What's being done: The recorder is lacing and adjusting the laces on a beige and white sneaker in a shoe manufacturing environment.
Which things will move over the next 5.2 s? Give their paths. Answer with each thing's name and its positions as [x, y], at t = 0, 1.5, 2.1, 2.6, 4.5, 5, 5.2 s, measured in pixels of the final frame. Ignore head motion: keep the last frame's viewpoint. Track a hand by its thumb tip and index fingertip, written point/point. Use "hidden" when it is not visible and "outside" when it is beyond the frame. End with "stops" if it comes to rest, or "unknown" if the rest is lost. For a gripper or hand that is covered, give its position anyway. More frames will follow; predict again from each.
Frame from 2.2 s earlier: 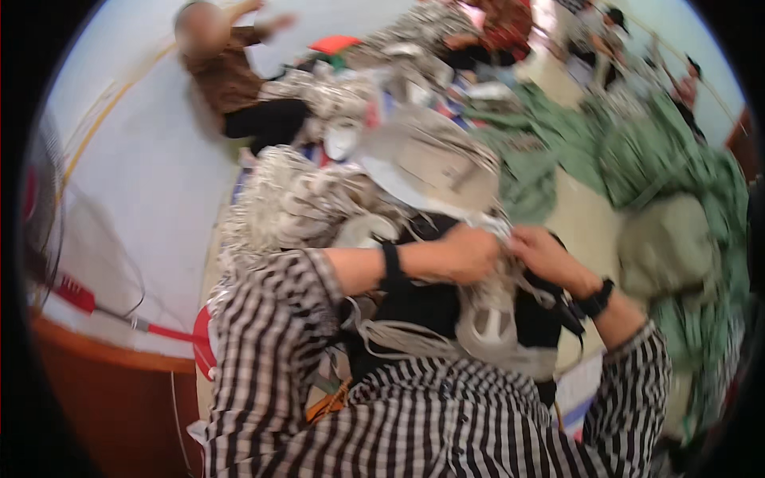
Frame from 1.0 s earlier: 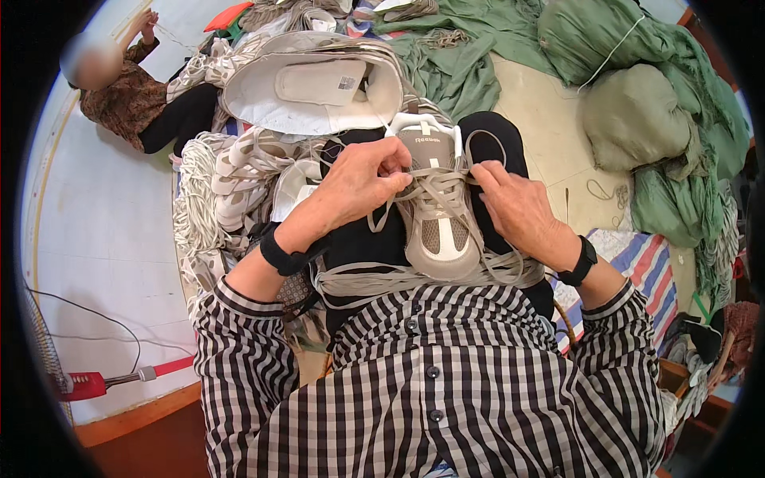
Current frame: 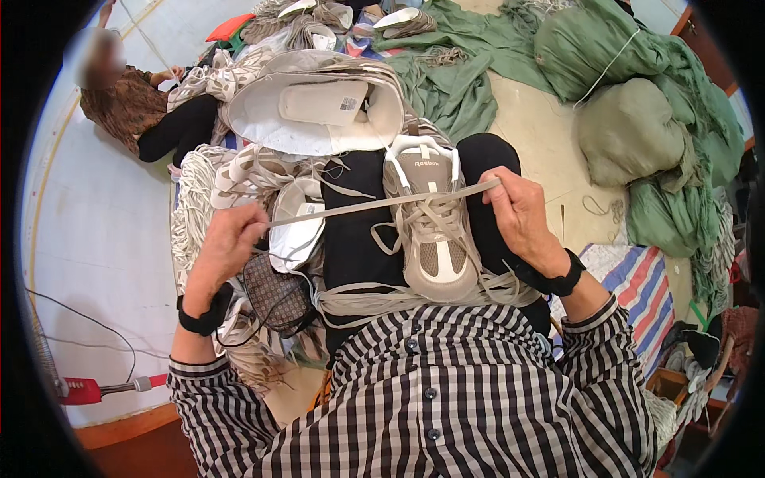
flat beige shoelace: [418, 201] [436, 195] [447, 189] [451, 188] [458, 192] [474, 179] [478, 181]
left hand: [260, 228]/[259, 228] [398, 207]/[396, 206] [397, 207]/[405, 198] [392, 196]/[393, 177] [369, 160]/[379, 155] [413, 152]/[412, 147] [428, 156]/[427, 153]
right hand: [490, 178]/[487, 185] [460, 176]/[465, 187] [612, 137]/[611, 146] [574, 152]/[577, 157] unknown

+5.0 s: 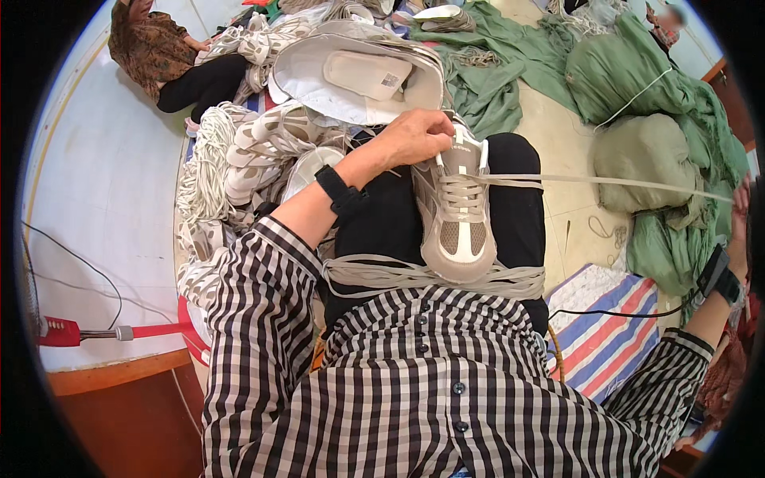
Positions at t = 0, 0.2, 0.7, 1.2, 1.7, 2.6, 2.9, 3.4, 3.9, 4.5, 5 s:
flat beige shoelace: [490, 179] [494, 182] [470, 183] [466, 184] [466, 185] [462, 186] [457, 188] [461, 186] [462, 185] [446, 175] [444, 175]
left hand: [444, 139]/[443, 135] [459, 145]/[456, 143] [459, 147]/[465, 144] [462, 149]/[468, 146] [462, 148]/[468, 146] [461, 150]/[468, 147] [462, 150]/[466, 148] [442, 159]/[440, 154] [446, 175]/[438, 170] [220, 215]/[219, 219] [211, 243]/[212, 243]

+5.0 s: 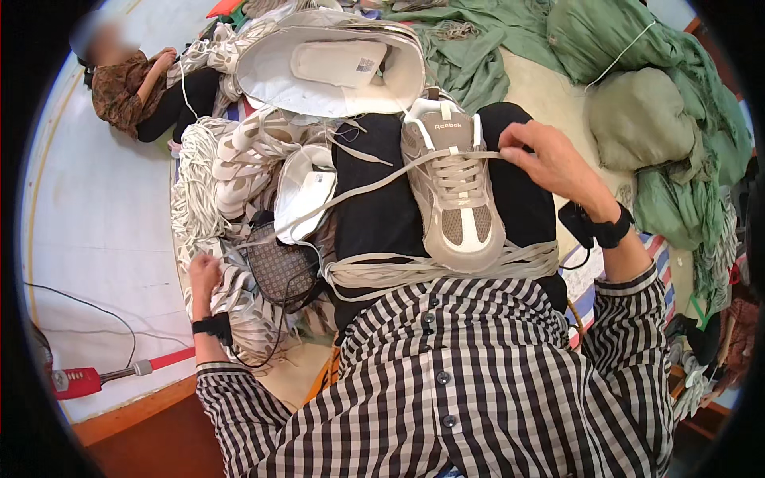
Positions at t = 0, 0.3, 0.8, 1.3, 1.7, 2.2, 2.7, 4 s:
flat beige shoelace: [438, 157] [450, 156] [533, 153] [618, 173] [403, 190] [452, 168] stops
left hand: [214, 261]/[214, 261] [281, 206]/[283, 195] [468, 171]/[484, 159] [529, 234]/[520, 220] [270, 253]/[284, 242] [446, 167]/[462, 136] [448, 173]/[448, 183] [430, 151]/[420, 154]
right hand: [505, 147]/[507, 142] [526, 138]/[520, 135] [738, 142]/[718, 110] unknown

